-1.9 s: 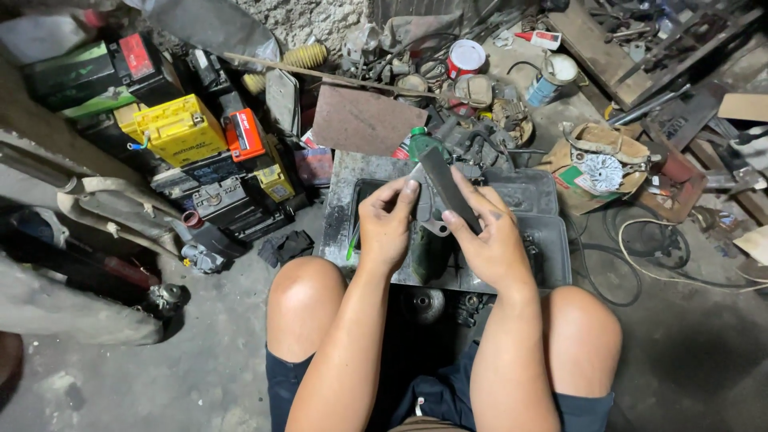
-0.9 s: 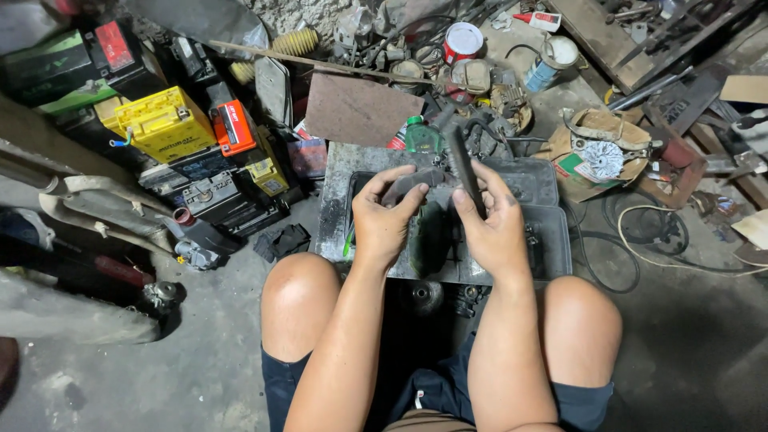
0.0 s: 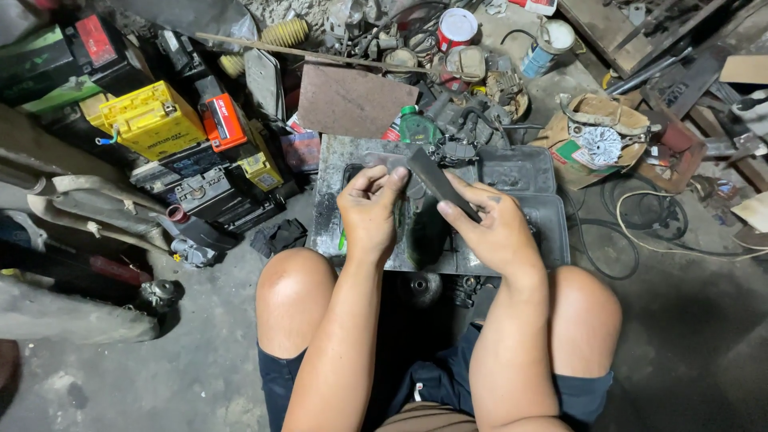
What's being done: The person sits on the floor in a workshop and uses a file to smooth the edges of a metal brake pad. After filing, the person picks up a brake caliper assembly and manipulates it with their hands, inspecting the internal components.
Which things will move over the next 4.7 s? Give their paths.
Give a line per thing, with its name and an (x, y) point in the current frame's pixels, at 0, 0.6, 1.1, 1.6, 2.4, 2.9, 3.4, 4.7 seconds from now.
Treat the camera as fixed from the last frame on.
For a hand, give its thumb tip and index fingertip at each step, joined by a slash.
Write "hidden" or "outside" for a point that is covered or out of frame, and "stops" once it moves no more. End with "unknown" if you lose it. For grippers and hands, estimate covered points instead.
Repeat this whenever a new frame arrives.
metal brake pad: (400, 173) (403, 175) (408, 176) (408, 177) (400, 174) (402, 175) (388, 173) (390, 190)
dark flat file-like wire brush: (442, 185) (435, 182) (439, 177) (441, 177) (436, 185) (435, 178) (441, 159) (446, 182)
left hand: (405, 170)/(391, 170) (398, 169)/(392, 170) (407, 171)/(400, 170) (411, 173)/(400, 171) (404, 171)/(395, 171) (408, 174)/(399, 173) (384, 167)/(378, 169) (396, 180)/(395, 174)
right hand: (435, 207)/(439, 174) (427, 207)/(437, 175) (425, 203)/(440, 171) (424, 200)/(439, 170) (422, 211)/(436, 179) (420, 203)/(435, 174) (446, 188)/(445, 165) (446, 197)/(447, 165)

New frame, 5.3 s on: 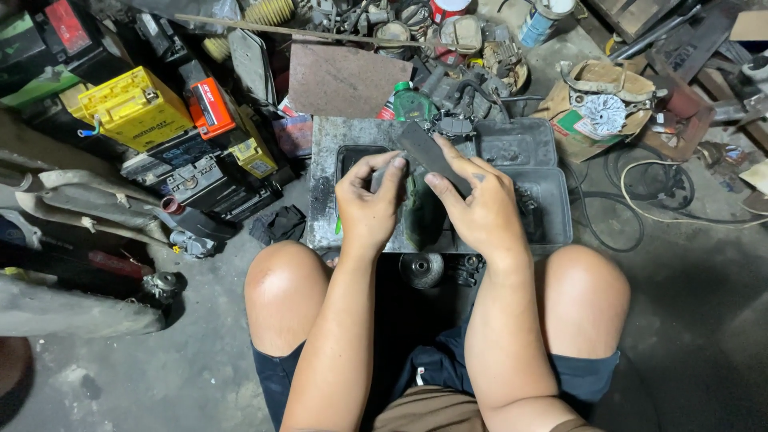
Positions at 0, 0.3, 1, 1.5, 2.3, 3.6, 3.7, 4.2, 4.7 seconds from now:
metal brake pad: (389, 172) (402, 158) (400, 159) (401, 148) (396, 150) (405, 155) (408, 159) (416, 168) (416, 169)
left hand: (402, 165)/(401, 158) (396, 157)/(396, 152) (387, 151)/(380, 146) (400, 153)/(390, 148) (397, 157)/(386, 157) (401, 161)/(393, 155) (404, 163)/(397, 158) (412, 172)/(410, 162) (411, 169)/(410, 156)

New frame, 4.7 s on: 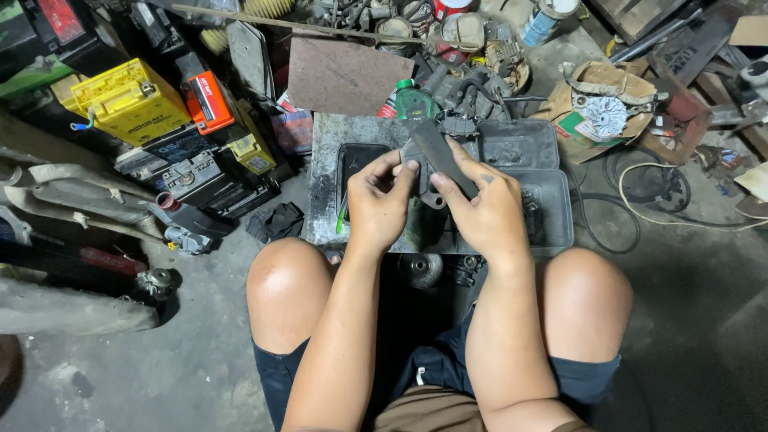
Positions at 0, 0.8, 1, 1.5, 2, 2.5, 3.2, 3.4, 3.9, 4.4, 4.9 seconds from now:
metal brake pad: (419, 167) (424, 170) (432, 170) (393, 162) (373, 152) (380, 156) (403, 156) (405, 157) (413, 160) (429, 174) (429, 179)
dark flat file-like wire brush: (442, 157) (447, 152) (457, 138) (461, 131) (444, 153) (431, 160) (432, 155) (438, 155) (442, 152) (455, 141) (475, 143)
left hand: (414, 167)/(413, 155) (423, 173)/(427, 164) (428, 176)/(435, 164) (384, 154)/(386, 140) (365, 141)/(358, 141) (373, 149)/(366, 160) (404, 157)/(396, 154) (393, 153)/(391, 147) (408, 159)/(405, 151) (423, 167)/(422, 158) (422, 169)/(424, 149)
right hand: (432, 176)/(441, 141) (443, 172)/(454, 136) (454, 155)/(468, 122) (466, 158)/(462, 137) (442, 176)/(446, 144) (426, 179)/(437, 148) (435, 176)/(439, 143) (438, 177)/(445, 145) (437, 176)/(446, 143) (453, 159)/(465, 129) (445, 164)/(455, 171)

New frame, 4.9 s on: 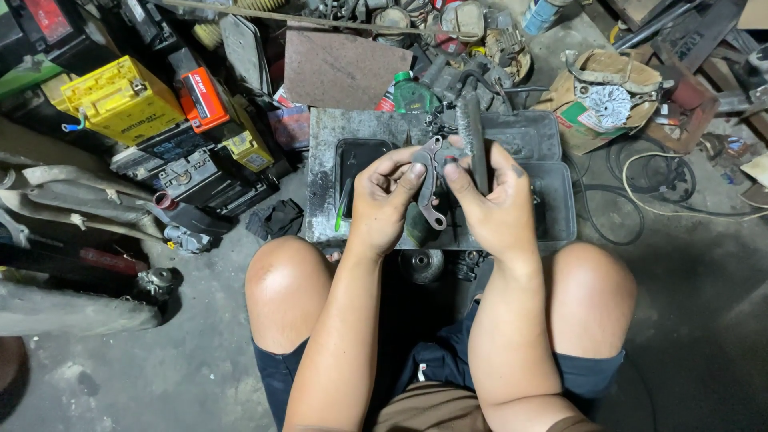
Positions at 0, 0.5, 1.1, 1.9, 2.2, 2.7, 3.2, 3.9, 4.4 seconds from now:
metal brake pad: (427, 179) (429, 162) (397, 153) (396, 152) (387, 147) (396, 152) (400, 149) (403, 148) (404, 156)
dark flat file-like wire brush: (474, 142) (482, 133) (451, 156) (440, 159) (439, 166) (435, 164) (439, 159) (444, 159) (453, 155)
left hand: (420, 168)/(422, 148) (418, 165)/(429, 145) (404, 154)/(391, 150) (403, 154)/(394, 153) (390, 150)/(385, 150) (395, 153)/(396, 153) (401, 155)/(409, 155) (409, 160)/(418, 158) (416, 167)/(408, 149)
right hand: (444, 163)/(453, 170) (456, 158)/(457, 152) (430, 176)/(433, 174) (431, 178)/(433, 144) (429, 184)/(429, 149) (425, 186)/(430, 152) (431, 181)/(434, 142) (440, 182)/(444, 141) (451, 176)/(455, 135)

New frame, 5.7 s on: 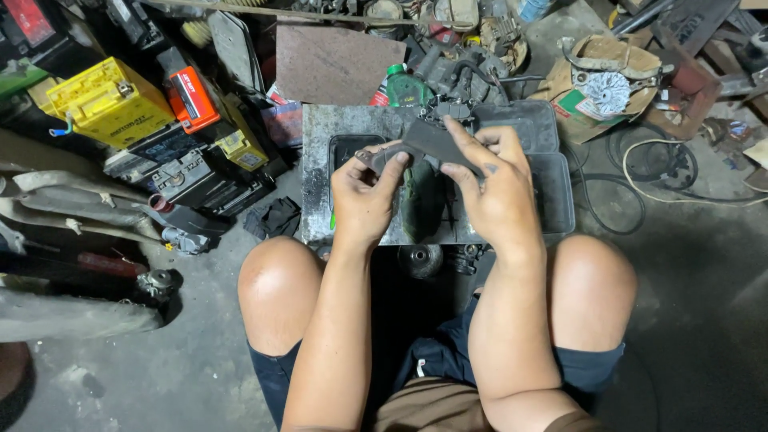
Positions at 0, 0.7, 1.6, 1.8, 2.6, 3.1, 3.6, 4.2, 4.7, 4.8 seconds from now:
metal brake pad: (391, 155) (415, 160) (408, 149) (403, 148) (418, 169) (419, 163) (419, 158) (400, 150) (401, 149) (418, 157)
dark flat file-like wire brush: (442, 146) (521, 137) (491, 143) (470, 147) (437, 147) (440, 145) (444, 142) (435, 150) (440, 151) (442, 145)
left hand: (405, 154)/(405, 151) (419, 166)/(422, 155) (389, 156)/(392, 148) (393, 154)/(389, 137) (413, 165)/(415, 155) (412, 166)/(422, 162) (412, 164)/(420, 152) (390, 153)/(404, 143) (398, 156)/(406, 144) (411, 161)/(418, 151)
right hand: (446, 162)/(445, 123) (465, 145)/(470, 127) (459, 156)/(458, 160) (444, 166)/(444, 167) (430, 166)/(441, 125) (432, 163)/(447, 122) (440, 162)/(452, 122) (428, 171)/(439, 131) (433, 174)/(443, 135) (435, 168)/(447, 128)

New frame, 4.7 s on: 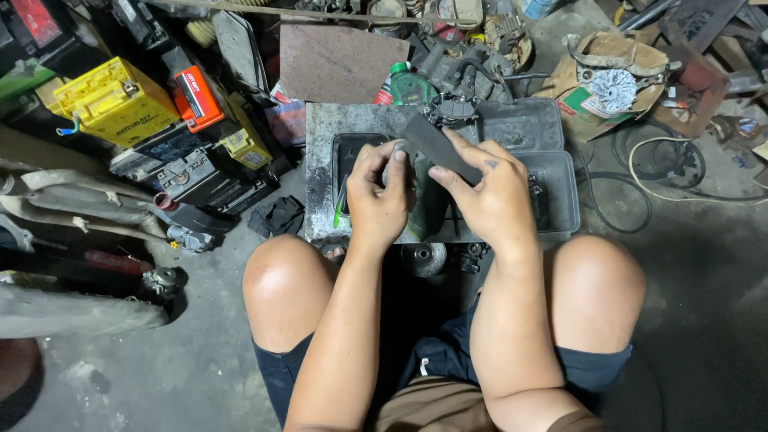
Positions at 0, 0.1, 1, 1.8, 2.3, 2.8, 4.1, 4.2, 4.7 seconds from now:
metal brake pad: (401, 146) (419, 154) (417, 157) (384, 157) (381, 159) (403, 158) (422, 167) (429, 170) (415, 168)
dark flat file-like wire brush: (440, 149) (443, 142) (445, 141) (444, 147) (445, 151) (444, 155) (448, 149) (460, 137) (487, 121)
left hand: (398, 154)/(406, 141) (411, 159)/(418, 148) (414, 161)/(423, 151) (401, 155)/(387, 149) (411, 158)/(396, 157) (421, 160)/(408, 166) (421, 167)/(427, 155) (431, 177)/(436, 164) (432, 177)/(425, 147)
right hand: (433, 171)/(443, 133) (435, 165)/(447, 125) (440, 163)/(450, 124) (441, 161)/(438, 133) (435, 168)/(436, 136) (431, 177)/(433, 145) (450, 169)/(451, 129) (461, 155)/(467, 118) (463, 141)/(467, 137)

